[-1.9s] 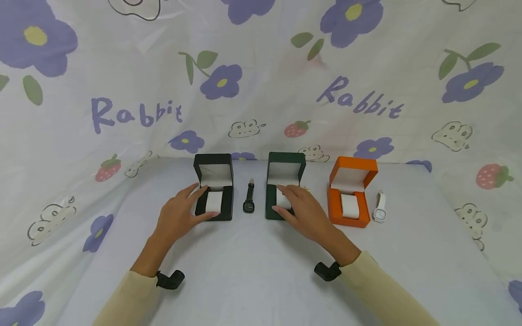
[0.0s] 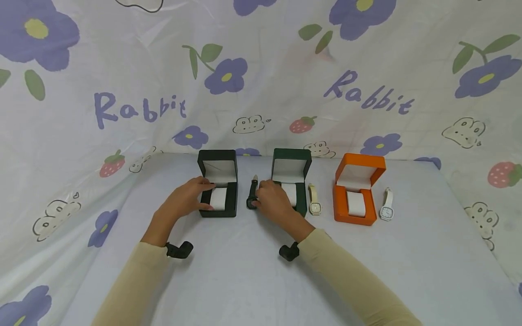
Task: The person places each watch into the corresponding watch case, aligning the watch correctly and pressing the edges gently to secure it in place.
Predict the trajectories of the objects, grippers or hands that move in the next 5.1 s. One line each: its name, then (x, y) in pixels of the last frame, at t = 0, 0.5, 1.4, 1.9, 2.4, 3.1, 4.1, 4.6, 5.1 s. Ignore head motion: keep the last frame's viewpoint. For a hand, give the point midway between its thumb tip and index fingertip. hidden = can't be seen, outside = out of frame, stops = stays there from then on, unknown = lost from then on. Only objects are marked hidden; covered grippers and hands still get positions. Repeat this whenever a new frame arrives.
black wristwatch: (251, 202) (248, 201) (245, 200) (247, 202) (250, 204) (257, 204) (274, 198) (286, 198) (287, 199)
white watch cushion: (218, 198) (218, 198) (218, 199) (217, 198) (218, 196) (216, 193) (229, 193) (252, 201) (267, 206)
left hand: (222, 195) (223, 195) (225, 196) (224, 195) (223, 193) (222, 192) (233, 191) (254, 197) (267, 201)
right hand: (260, 198) (256, 200) (253, 197) (255, 199) (257, 201) (264, 200) (280, 194) (291, 193) (295, 192)

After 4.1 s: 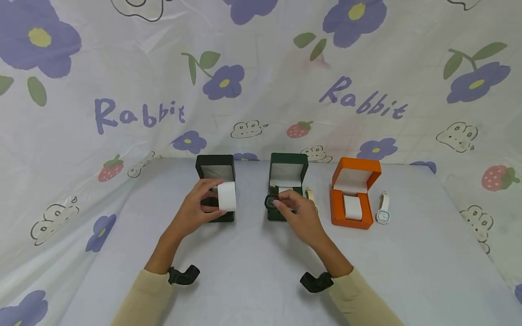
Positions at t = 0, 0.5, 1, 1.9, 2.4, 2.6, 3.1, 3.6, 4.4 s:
black wristwatch: (272, 201) (283, 201) (284, 202) (283, 206) stops
white watch cushion: (227, 197) (249, 204) (264, 209) (270, 211) stops
left hand: (231, 194) (252, 201) (264, 204) (271, 206) stops
right hand: (278, 197) (288, 196) (292, 195) (289, 200) stops

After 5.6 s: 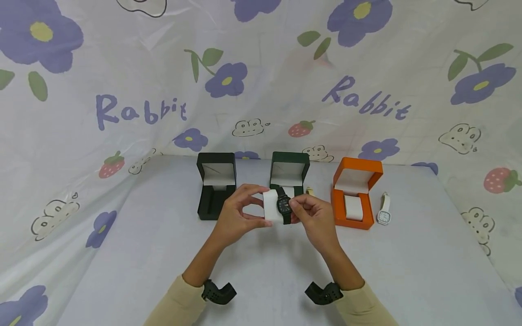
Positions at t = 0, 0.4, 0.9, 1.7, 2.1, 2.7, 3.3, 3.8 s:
right hand: (290, 199) (290, 199) (285, 205) stops

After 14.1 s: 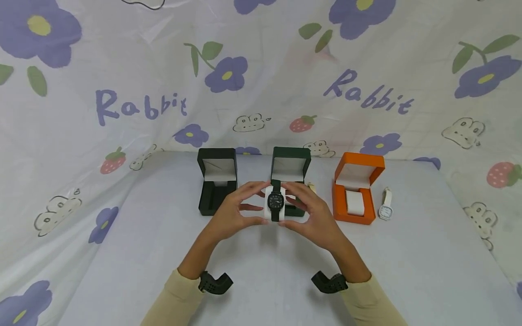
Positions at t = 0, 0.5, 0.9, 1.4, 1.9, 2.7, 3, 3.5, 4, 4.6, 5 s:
black wristwatch: (276, 201) (271, 203) (265, 201) (252, 200) (236, 195) (225, 189) (221, 190) stops
white watch cushion: (275, 204) (272, 205) (264, 204) (251, 203) (236, 197) (225, 193) (221, 194) stops
left hand: (272, 198) (269, 200) (263, 199) (251, 198) (237, 194) (228, 189) (224, 190) stops
right hand: (282, 200) (281, 201) (274, 201) (262, 199) (248, 195) (238, 190) (234, 190) stops

